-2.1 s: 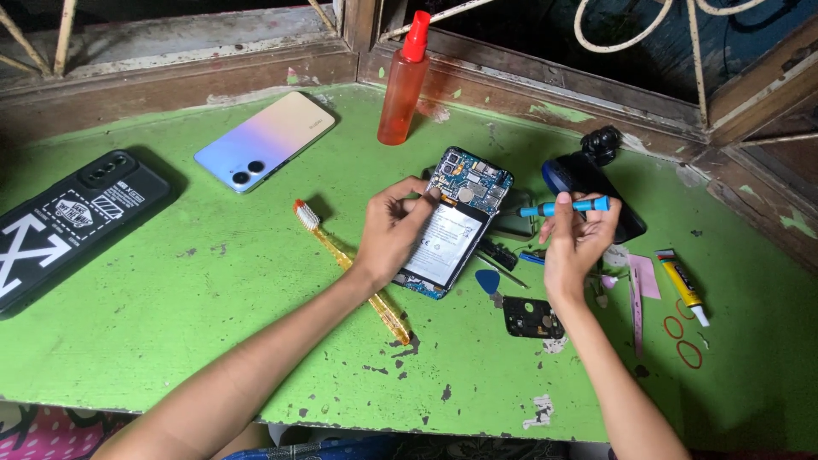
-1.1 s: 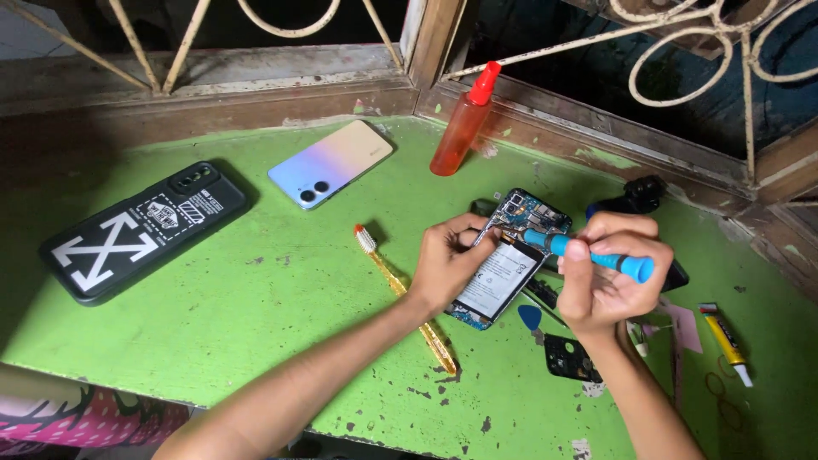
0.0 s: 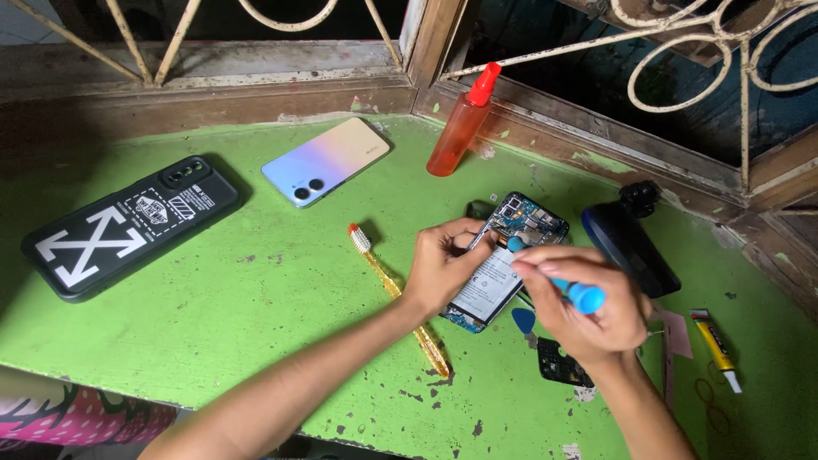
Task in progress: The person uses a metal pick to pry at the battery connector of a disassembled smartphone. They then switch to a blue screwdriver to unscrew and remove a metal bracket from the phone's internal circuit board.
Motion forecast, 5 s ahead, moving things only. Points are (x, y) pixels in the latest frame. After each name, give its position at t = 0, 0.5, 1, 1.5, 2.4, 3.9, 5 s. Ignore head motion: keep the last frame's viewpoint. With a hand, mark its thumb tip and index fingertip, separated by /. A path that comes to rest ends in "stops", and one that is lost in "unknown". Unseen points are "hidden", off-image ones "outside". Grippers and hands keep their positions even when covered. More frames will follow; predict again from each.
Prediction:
blue screwdriver: (552, 272) (530, 272) (553, 257) (540, 267) (531, 274) (620, 247) (617, 259)
right hand: (521, 270)/(535, 273) (523, 269)/(529, 261) (526, 260)/(550, 254) (522, 277)/(554, 260) (503, 293)/(510, 271) (627, 237)/(625, 240) (611, 252)/(605, 245)

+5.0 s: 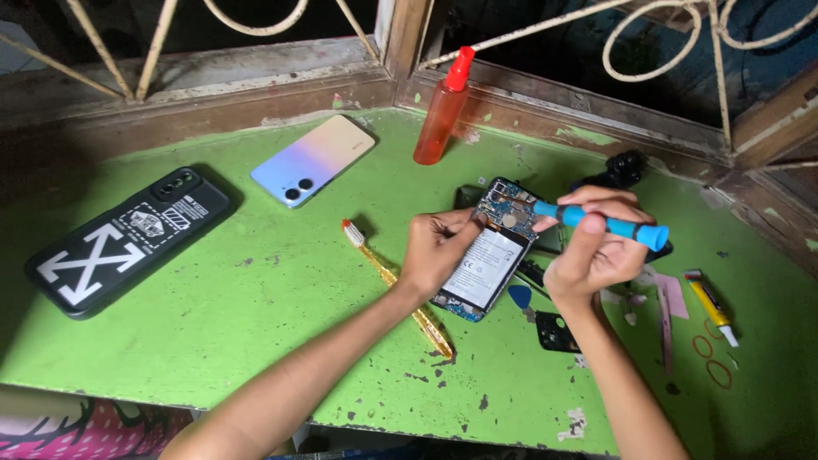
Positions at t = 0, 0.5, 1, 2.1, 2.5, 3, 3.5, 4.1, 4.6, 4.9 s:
blue screwdriver: (594, 224) (573, 229) (563, 228) (561, 219) (558, 223) (547, 230) (542, 239) (542, 237) (538, 231) (545, 232)
right hand: (588, 217)/(583, 212) (567, 223)/(568, 219) (550, 222)/(556, 219) (558, 228)/(560, 202) (555, 230)/(555, 205) (539, 234)/(550, 216) (522, 237)/(558, 229) (528, 235)/(556, 226) (526, 240)/(547, 223) (529, 237)/(538, 225)

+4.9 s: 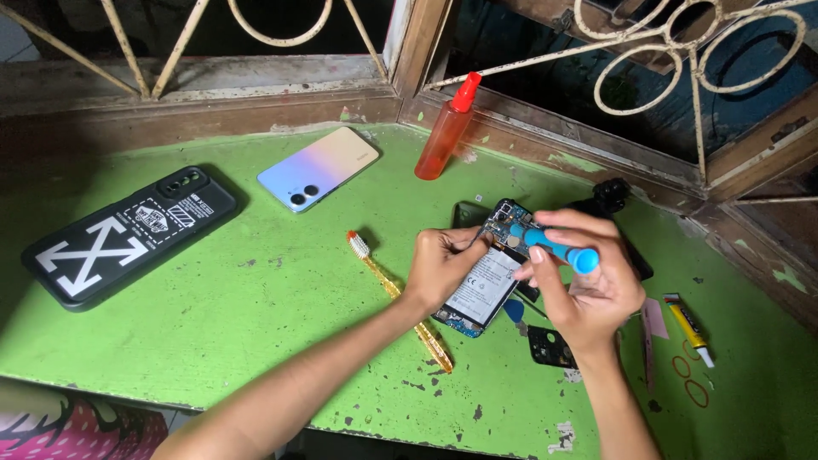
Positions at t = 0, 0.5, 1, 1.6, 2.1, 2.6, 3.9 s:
blue screwdriver: (550, 245) (548, 260) (537, 260) (602, 223) (625, 212) (595, 238) (567, 221)
left hand: (488, 249)/(494, 238) (488, 248)/(494, 238) (487, 245)/(492, 237) (478, 239)/(486, 238) (479, 241)/(483, 238) (486, 236)/(491, 252) (489, 239)/(493, 255)
right hand: (534, 250)/(544, 238) (519, 248)/(533, 249) (529, 255)/(542, 246) (607, 211)/(610, 215) (646, 205)/(639, 204) (597, 242)/(606, 228) (555, 224)/(563, 208)

